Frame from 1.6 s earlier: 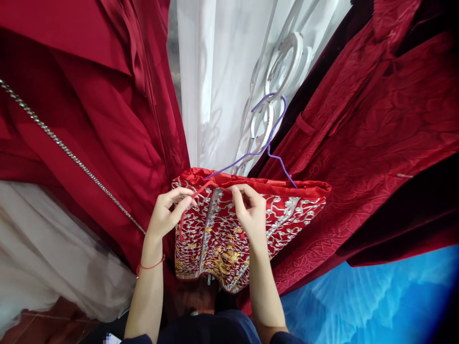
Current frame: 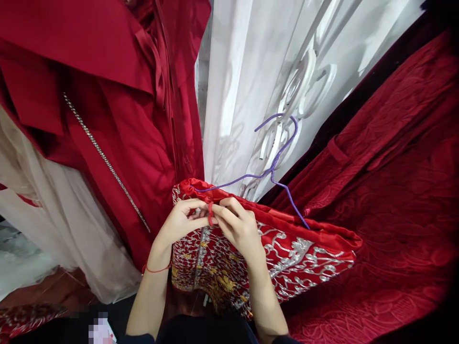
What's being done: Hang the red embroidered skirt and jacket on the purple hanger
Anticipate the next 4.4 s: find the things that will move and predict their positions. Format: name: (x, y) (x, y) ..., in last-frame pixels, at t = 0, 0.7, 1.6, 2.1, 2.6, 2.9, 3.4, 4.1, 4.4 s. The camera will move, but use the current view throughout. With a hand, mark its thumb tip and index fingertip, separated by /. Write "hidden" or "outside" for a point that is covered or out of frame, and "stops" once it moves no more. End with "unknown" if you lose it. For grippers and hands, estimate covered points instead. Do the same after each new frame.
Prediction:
red embroidered skirt: (237, 260) (229, 265) (207, 276) (214, 267) (233, 271) (236, 260) (244, 259) (250, 259) (243, 257)
left hand: (217, 219)/(211, 218) (198, 195)/(199, 193) (178, 195)/(181, 193) (184, 189)/(192, 184) (195, 178)/(185, 173) (197, 180)/(189, 178) (197, 182)/(193, 170) (186, 189)/(183, 190) (186, 214)/(183, 212)
right hand: (215, 214)/(207, 208) (236, 203)/(234, 201) (236, 220)/(235, 217) (319, 241)/(330, 229) (351, 236)/(350, 241) (330, 226)/(336, 236) (344, 236)/(352, 229) (331, 248)/(328, 254) (296, 260)/(296, 256)

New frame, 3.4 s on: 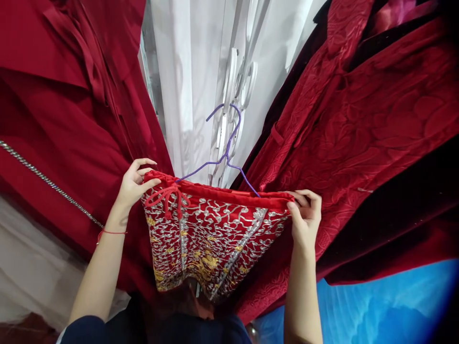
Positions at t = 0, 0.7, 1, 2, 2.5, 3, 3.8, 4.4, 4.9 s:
red embroidered skirt: (209, 237) (217, 236) (215, 238) (221, 235) stops
left hand: (161, 179)/(156, 168) (153, 189)/(150, 191) (158, 215)/(155, 213) outside unknown
right hand: (285, 200)/(290, 194) (280, 212)/(279, 217) (260, 229)/(261, 226) outside unknown

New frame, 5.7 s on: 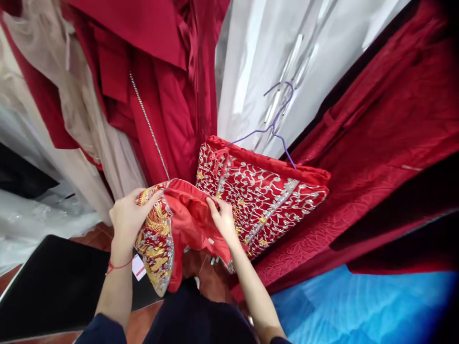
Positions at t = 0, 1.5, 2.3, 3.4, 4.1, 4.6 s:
red and gold embroidered jacket: (179, 229) (199, 147) (233, 138) (238, 140) (246, 146) (246, 148)
left hand: (160, 193)/(148, 190) (230, 110)/(222, 111) (253, 117)/(245, 124) (222, 123)/(213, 130) (223, 138)/(217, 140) unknown
right hand: (208, 198)/(206, 206) (253, 131)/(252, 130) (252, 148)/(265, 155) (264, 137)/(268, 148) (268, 134)/(269, 146) (269, 136)/(269, 147)

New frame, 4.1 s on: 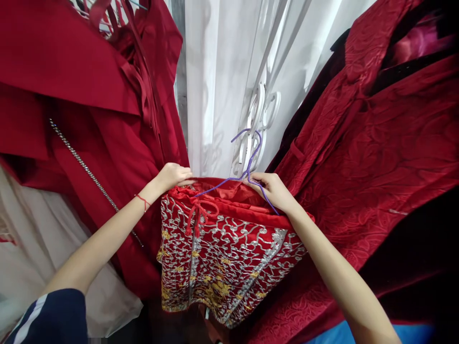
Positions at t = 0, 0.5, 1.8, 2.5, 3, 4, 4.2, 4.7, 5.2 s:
red and gold embroidered jacket: (222, 189) (222, 194) (178, 215) (224, 199) (158, 220) (187, 245) (188, 238) (189, 241) (199, 206)
right hand: (244, 181)/(247, 190) (245, 181)/(247, 190) (263, 178)/(260, 179) (263, 182)/(257, 179) (265, 180)/(261, 179) (283, 173)/(280, 170) (284, 174)/(280, 170) (284, 174)/(280, 171) (280, 177)/(276, 176)

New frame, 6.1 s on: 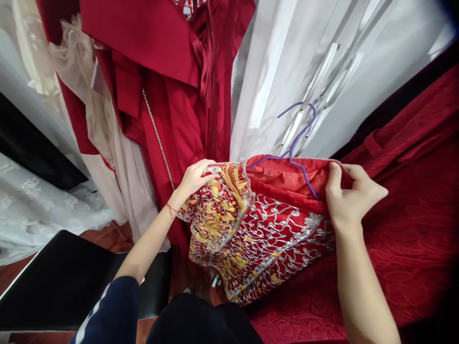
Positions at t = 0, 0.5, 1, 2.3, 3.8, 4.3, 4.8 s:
red and gold embroidered jacket: (222, 205) (229, 204) (217, 194) (226, 201) (269, 225) (279, 234) (260, 230)
left hand: (219, 173)/(216, 164) (243, 179)/(228, 172) (234, 170)/(212, 160) (239, 171)/(230, 160) (298, 182)/(290, 168) (309, 180)/(295, 169) (317, 176)/(304, 165)
right hand: (333, 165)/(328, 165) (332, 166)/(328, 165) (308, 198)/(307, 193) (379, 241)/(394, 267) (456, 333)/(435, 337) outside/(456, 343) (273, 268)/(265, 265)

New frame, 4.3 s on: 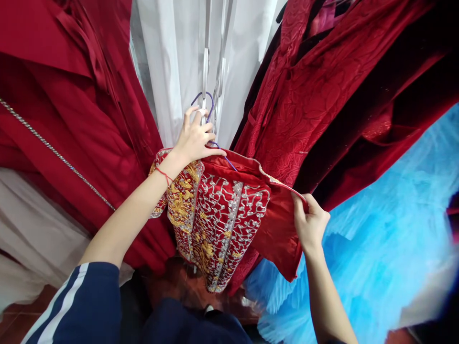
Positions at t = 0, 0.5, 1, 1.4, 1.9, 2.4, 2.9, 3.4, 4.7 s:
red and gold embroidered jacket: (222, 196) (210, 200) (196, 200) (198, 197) (199, 195) (202, 198) (202, 199) (202, 199) (199, 198)
left hand: (226, 151)/(216, 146) (229, 146)/(221, 142) (232, 149)/(226, 140) (208, 181)/(205, 173) (204, 214)/(203, 215) (202, 214)/(200, 216) (220, 236)/(219, 235) (196, 242)/(197, 237) (202, 244)/(201, 242)
right hand: (298, 196)/(293, 202) (226, 220)/(220, 221) (209, 205)/(206, 198) (251, 185)/(258, 171) (246, 216)/(251, 208) (265, 224)/(272, 234) (235, 168)/(241, 164) (237, 163)/(244, 165) (247, 204)/(256, 202)

